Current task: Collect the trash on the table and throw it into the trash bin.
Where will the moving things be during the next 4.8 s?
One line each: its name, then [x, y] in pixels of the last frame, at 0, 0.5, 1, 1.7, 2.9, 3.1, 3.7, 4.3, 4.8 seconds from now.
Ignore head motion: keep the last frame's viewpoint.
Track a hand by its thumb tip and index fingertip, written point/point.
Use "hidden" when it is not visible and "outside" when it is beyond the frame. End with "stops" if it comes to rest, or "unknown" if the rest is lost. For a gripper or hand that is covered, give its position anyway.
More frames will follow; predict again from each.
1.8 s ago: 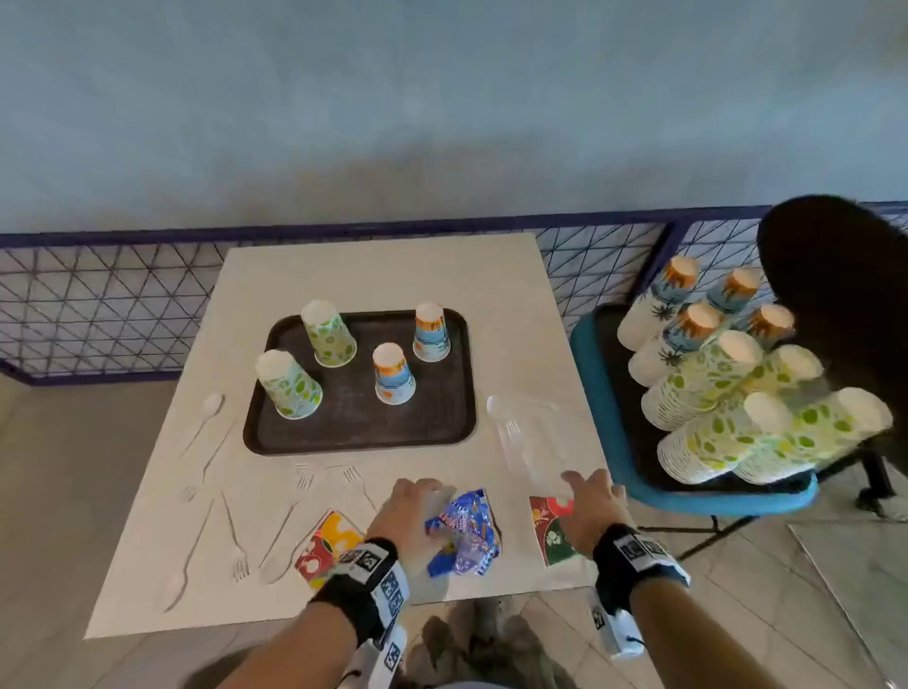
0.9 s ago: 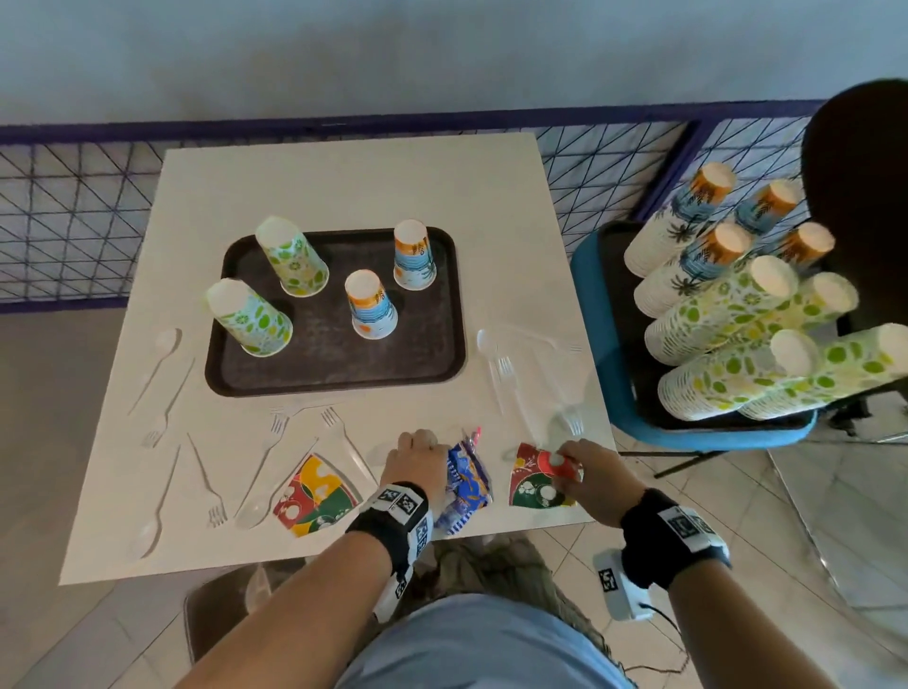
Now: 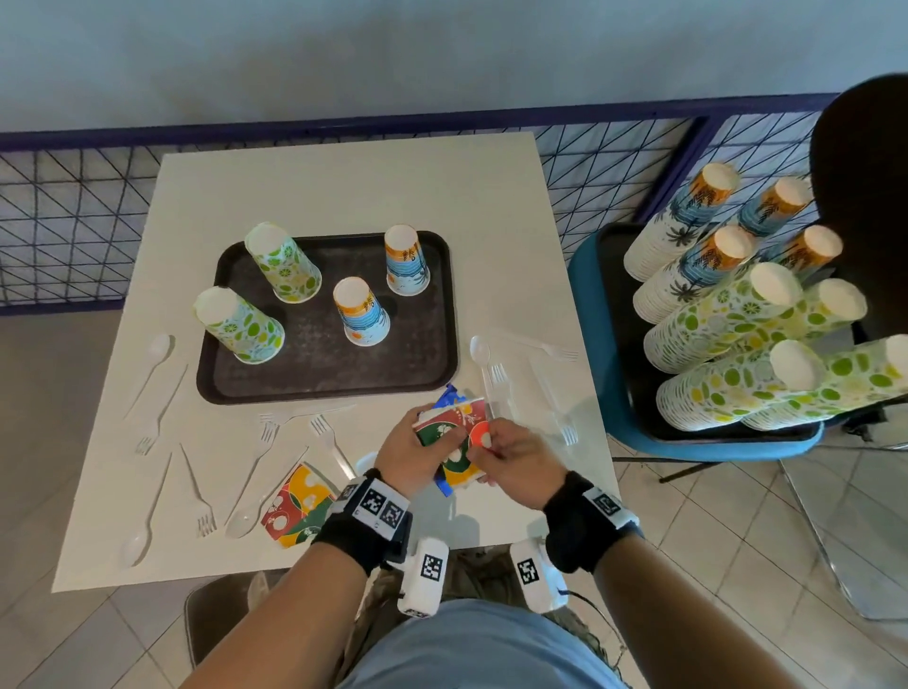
blue snack wrapper: [448, 401] [431, 386] [422, 383] [450, 369] [427, 366] [414, 370] [411, 382] [384, 387] [402, 388]
red and green paper packet: [454, 438] [442, 427] [436, 426] [455, 411] [409, 406] [398, 415] [395, 429] [371, 435] [385, 438]
clear plastic fork: [541, 345] [547, 331] [554, 317] [552, 378] hidden hidden hidden hidden hidden
white plastic spoon: [481, 359] [481, 359] [481, 359] [481, 359] [481, 359] [481, 359] [484, 355] [462, 421] [469, 356]
left hand: [462, 430]/[449, 412] [445, 415]/[430, 411] [435, 413]/[423, 406] [458, 399]/[443, 390] [418, 374]/[414, 383] [405, 379]/[406, 389] [404, 384]/[400, 407] [376, 397]/[378, 415] [397, 389]/[390, 410]
right hand: [469, 449]/[473, 448] [533, 345]/[531, 325] [568, 324]/[571, 328] [569, 412]/[572, 402] [488, 384]/[489, 367] [512, 405]/[531, 394] [476, 382]/[501, 374] [455, 452]/[468, 424] [476, 379]/[473, 390]

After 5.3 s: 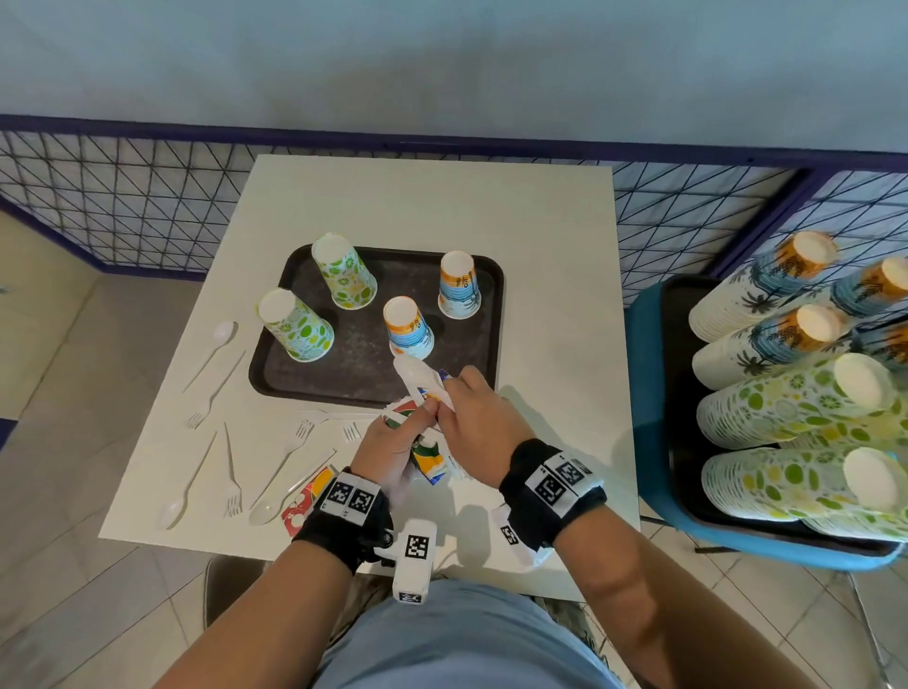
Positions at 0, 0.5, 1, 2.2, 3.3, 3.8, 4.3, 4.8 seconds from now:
blue snack wrapper: [429, 396] [426, 376] [411, 382] [174, 515] [195, 521] [194, 522] [191, 525] [182, 537]
red and green paper packet: [427, 453] [422, 451] [416, 452] [159, 578] [176, 578] [176, 579] [173, 581] [174, 596]
red, yellow and green paper packet: [308, 501] [308, 501] [308, 501] [296, 520] [369, 500] [419, 485] [352, 491] [354, 490]
white plastic spoon: [421, 379] [398, 384] [375, 389] [77, 547] [100, 545] [99, 546] [95, 549] [86, 569]
left hand: [435, 406]/[442, 400] [424, 388]/[430, 389] [423, 400]/[425, 407] [169, 529]/[187, 522] [191, 534]/[194, 532] [187, 537]/[193, 535] [182, 540]/[192, 535] [180, 553]/[187, 551]
right hand: [439, 403]/[446, 398] [432, 415]/[429, 389] [428, 411]/[421, 408] [296, 550]/[302, 487] [340, 518]/[391, 474] [405, 497]/[423, 464] [312, 492]/[362, 473] [338, 488]/[367, 466]

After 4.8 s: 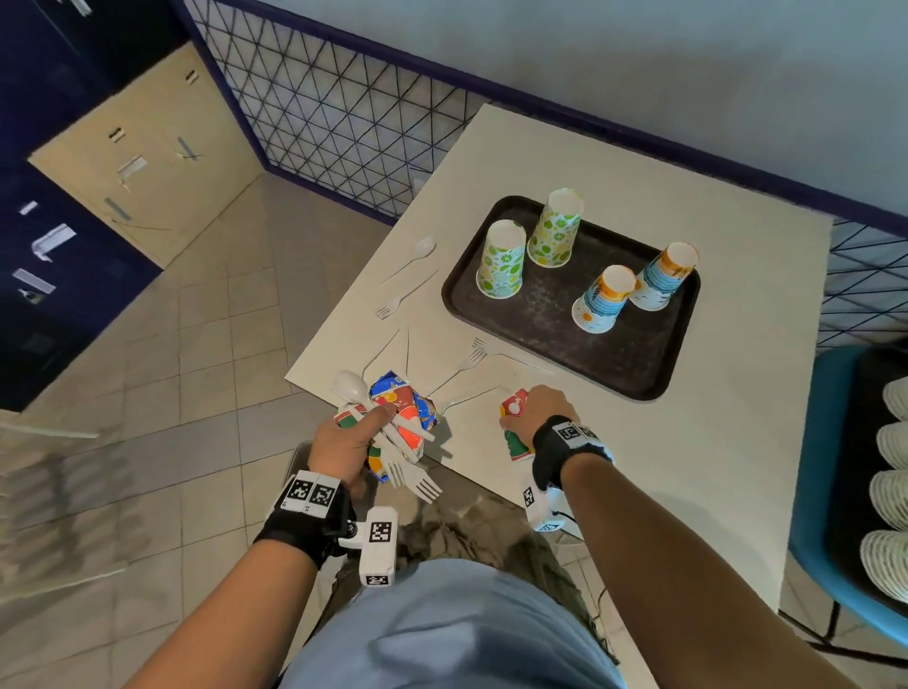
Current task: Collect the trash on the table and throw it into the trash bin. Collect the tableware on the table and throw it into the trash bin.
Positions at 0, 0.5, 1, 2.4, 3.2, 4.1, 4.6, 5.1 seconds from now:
blue snack wrapper: [402, 398] [411, 406] [355, 417] [276, 467] [328, 477] [328, 477] [328, 477] hidden
red and green paper packet: [375, 445] [399, 459] [341, 471] [262, 486] hidden hidden hidden hidden
red, yellow and green paper packet: [515, 423] [538, 427] [547, 417] [301, 476] hidden hidden hidden hidden
white plastic spoon: [350, 388] [367, 407] [298, 424] [249, 475] hidden hidden hidden hidden
white plastic fork: [463, 367] [463, 367] [463, 367] [463, 367] [463, 367] [463, 367] [473, 365] [436, 321]
clear plastic utensil: [514, 361] [514, 361] [514, 361] [514, 361] [514, 361] [514, 361] [492, 345] [466, 326]
left hand: [392, 410]/[388, 413] [410, 422]/[410, 421] [347, 427]/[347, 434] [273, 470]/[262, 480] [251, 481]/[255, 479] [426, 381]/[433, 375] [453, 378]/[451, 371] [448, 337]/[448, 359]
right hand: [505, 415]/[529, 408] [518, 420]/[546, 381] [527, 407]/[547, 409] [313, 472]/[325, 470] [280, 462]/[283, 459] [516, 382]/[504, 370] [520, 370]/[524, 355] [471, 353]/[480, 349]

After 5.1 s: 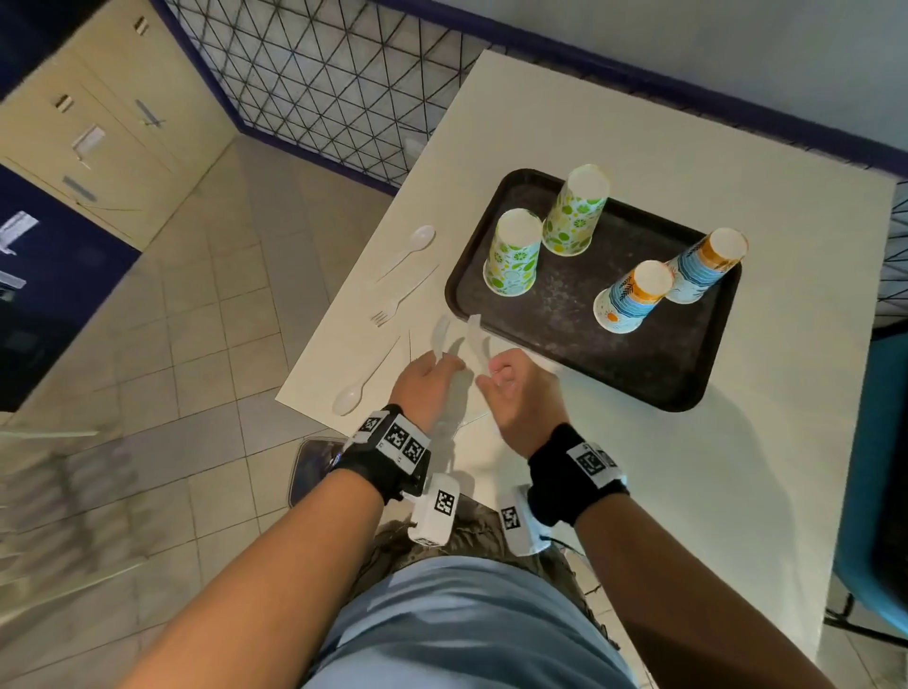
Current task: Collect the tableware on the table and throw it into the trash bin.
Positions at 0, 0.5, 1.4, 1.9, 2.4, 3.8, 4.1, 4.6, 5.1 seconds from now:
white plastic spoon: [411, 247] [411, 247] [411, 247] [411, 247] [411, 247] [411, 247] [411, 247] [416, 240] [384, 289]
white plastic fork: [400, 300] [400, 300] [400, 300] [400, 300] [400, 300] [400, 300] [394, 322] [383, 254] [386, 306]
white plastic fork: [441, 338] [368, 349] [401, 377] [346, 338] [310, 354] [269, 349] [265, 353] [239, 371] [242, 381]
white plastic spoon: [473, 417] [473, 417] [448, 377] [421, 344] [357, 389] hidden hidden hidden hidden
left hand: [456, 356]/[458, 381] [387, 352]/[393, 383] [412, 388]/[415, 386] [387, 346]/[389, 353] [328, 350]/[352, 381] [301, 340]/[315, 374] [297, 345]/[310, 381] [274, 363]/[282, 391] [279, 372]/[296, 399]
right hand: [483, 378]/[493, 370] [488, 414]/[475, 399] [484, 389]/[485, 395] [425, 384]/[441, 377] [367, 416]/[364, 411] [391, 313]/[373, 296] [418, 304]/[398, 293] [380, 261]/[388, 253] [398, 321]/[392, 298]

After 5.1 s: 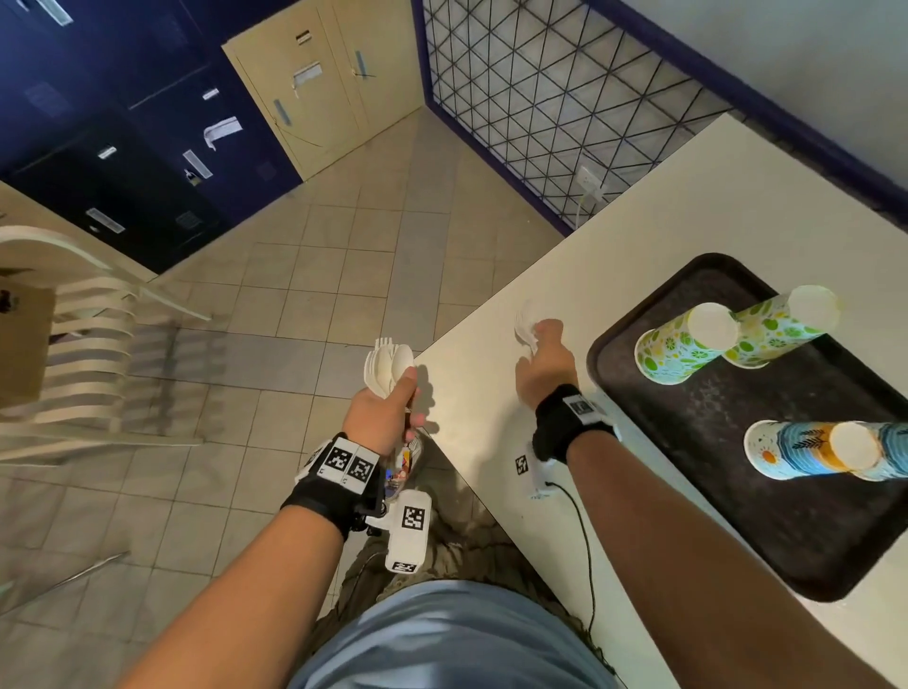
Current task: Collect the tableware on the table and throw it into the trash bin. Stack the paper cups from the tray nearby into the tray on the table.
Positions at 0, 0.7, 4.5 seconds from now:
white plastic spoon: [531, 321] [451, 363] hidden
white plastic fork: [525, 338] [498, 371] hidden
white plastic fork: [383, 365] [421, 345] hidden
left hand: [413, 367]/[416, 398] [454, 348]/[457, 385] unknown
right hand: [534, 361]/[537, 335] [495, 388]/[475, 375] unknown

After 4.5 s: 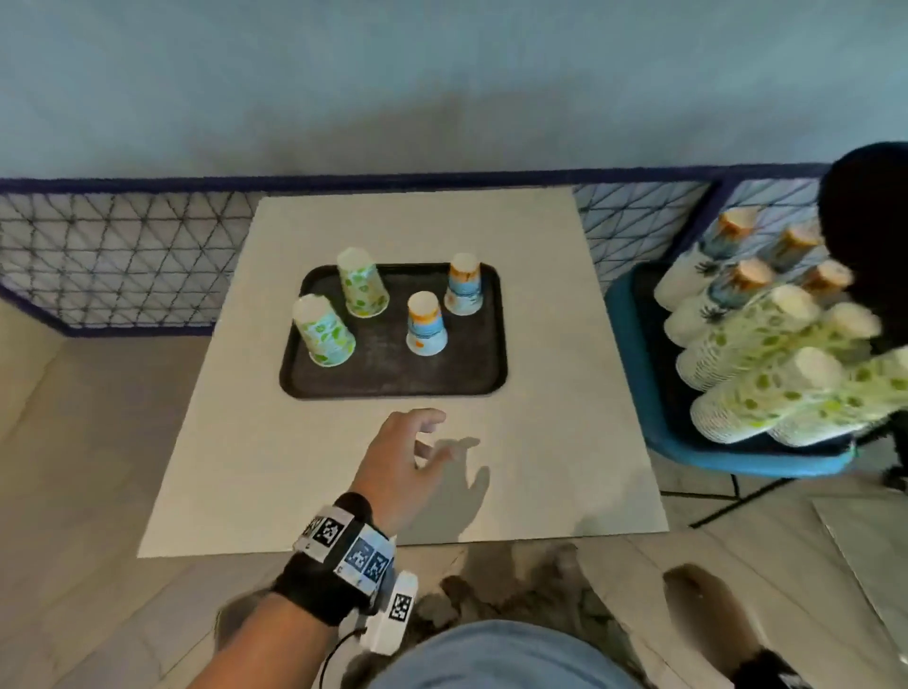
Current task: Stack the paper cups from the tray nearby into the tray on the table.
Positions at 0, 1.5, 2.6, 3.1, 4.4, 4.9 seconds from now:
stack of green citrus-print paper cups: [766, 396] [769, 374] [785, 344] [787, 350] [556, 327] [296, 263]
stack of green citrus-print paper cups: [848, 399] [848, 399] [848, 399] [837, 391] [673, 344] [419, 204]

